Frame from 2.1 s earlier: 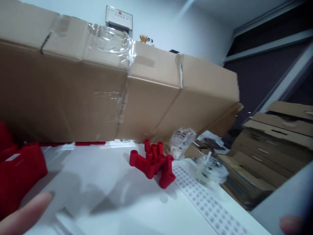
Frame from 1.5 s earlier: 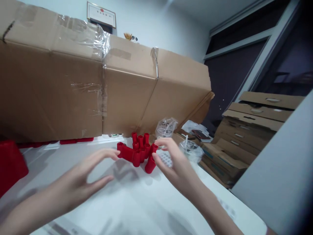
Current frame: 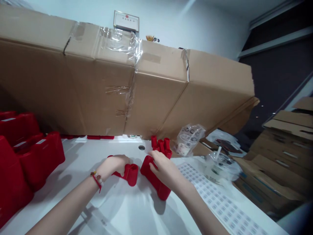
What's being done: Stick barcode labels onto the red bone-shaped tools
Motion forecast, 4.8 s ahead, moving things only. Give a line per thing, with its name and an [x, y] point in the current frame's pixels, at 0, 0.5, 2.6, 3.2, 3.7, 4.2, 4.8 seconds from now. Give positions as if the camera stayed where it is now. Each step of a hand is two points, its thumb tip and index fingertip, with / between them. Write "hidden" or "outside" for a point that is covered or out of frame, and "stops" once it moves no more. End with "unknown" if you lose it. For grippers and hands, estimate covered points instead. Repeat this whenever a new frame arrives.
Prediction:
medium red bone-shaped tool: [125, 172] [123, 180] hidden hidden hidden [115, 178] [111, 175]
thin rubber band: hidden hidden [126, 168] hidden hidden [136, 176] hidden
left hand: [126, 177]/[126, 172] [126, 183]/[125, 178] unknown
right hand: [152, 167]/[148, 164] [137, 174]/[133, 176] [128, 166]/[131, 170] [142, 199]/[135, 202] [138, 183]/[135, 183] [142, 165]/[138, 167] [114, 173]/[112, 170]

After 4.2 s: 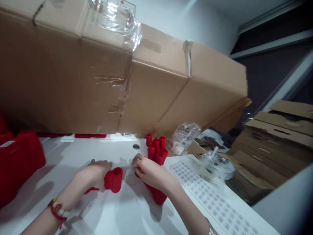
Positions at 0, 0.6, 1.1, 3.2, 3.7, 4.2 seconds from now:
thin red bone-shaped tool: hidden hidden hidden [92, 160] [77, 166] [77, 166]
left hand: [107, 182]/[109, 173] [89, 182]/[88, 176] [88, 181]/[89, 175] [69, 171]/[72, 162] [67, 176]/[72, 164] [67, 178]/[73, 165]
right hand: [138, 167]/[133, 170] [105, 178]/[102, 174] [105, 178]/[103, 176] [106, 170]/[108, 166] unknown

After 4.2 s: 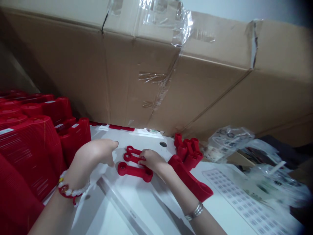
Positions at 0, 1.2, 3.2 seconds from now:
small red bone-shaped tool: [135, 159] [134, 158] [135, 165]
right hand: [139, 160]/[140, 157] [134, 164]/[136, 161] [131, 180]/[135, 178]

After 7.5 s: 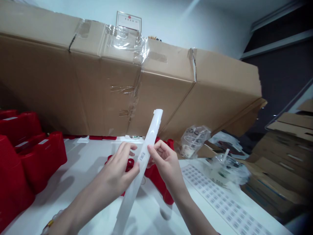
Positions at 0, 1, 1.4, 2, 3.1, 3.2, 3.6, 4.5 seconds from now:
strip of barcode labels: [139, 168] [141, 171] [145, 174] [143, 174] [139, 164] [140, 159] [143, 165] [143, 144]
small barcode label: [142, 157] [140, 160] [143, 161] [142, 160] [136, 155] [137, 154] [137, 157] [99, 119]
left hand: [139, 161]/[140, 154] [140, 163]/[139, 154] [145, 169]/[147, 158] [145, 163]/[147, 156] [139, 154]/[139, 149] [139, 155]/[139, 151] [133, 154]/[136, 159] [120, 136]/[100, 121]
right hand: [147, 143]/[153, 155] [144, 146]/[146, 155] [145, 145]/[150, 147] [145, 146]/[151, 147] [141, 160]/[148, 148] [142, 157]/[149, 148] [143, 153]/[148, 146] [151, 152]/[146, 152]

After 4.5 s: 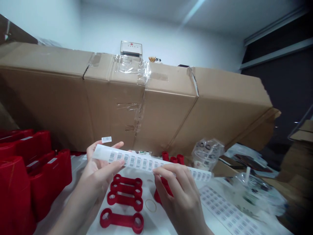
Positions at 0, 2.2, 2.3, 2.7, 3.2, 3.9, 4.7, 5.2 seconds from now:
strip of barcode labels: [151, 164] [164, 225] [163, 229] [157, 230] [161, 231] outside outside outside
small barcode label: [107, 139] [135, 156] [137, 155] [143, 152] [146, 154] [127, 147] [147, 195] hidden
small barcode label: hidden hidden [174, 177] [187, 165] [169, 170] hidden hidden hidden
left hand: [126, 156]/[107, 141] [168, 208]/[131, 159] unknown
right hand: [160, 174]/[155, 174] [172, 174]/[171, 179] [173, 177]/[174, 185] [192, 166]/[195, 175] [172, 168]/[175, 176] [165, 191]/[161, 209] outside outside

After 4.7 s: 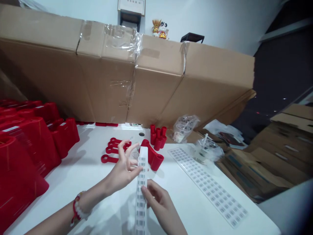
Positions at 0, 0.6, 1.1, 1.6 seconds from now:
medium red bone-shaped tool: [112, 159] [112, 159] [112, 159] [117, 153]
strip of barcode labels: [142, 191] [160, 199] hidden hidden
left hand: [144, 163]/[135, 143] [122, 165]/[124, 155] [122, 165]/[125, 154] [123, 158]/[128, 136]
right hand: [141, 184]/[141, 195] [157, 191]/[159, 204] unknown

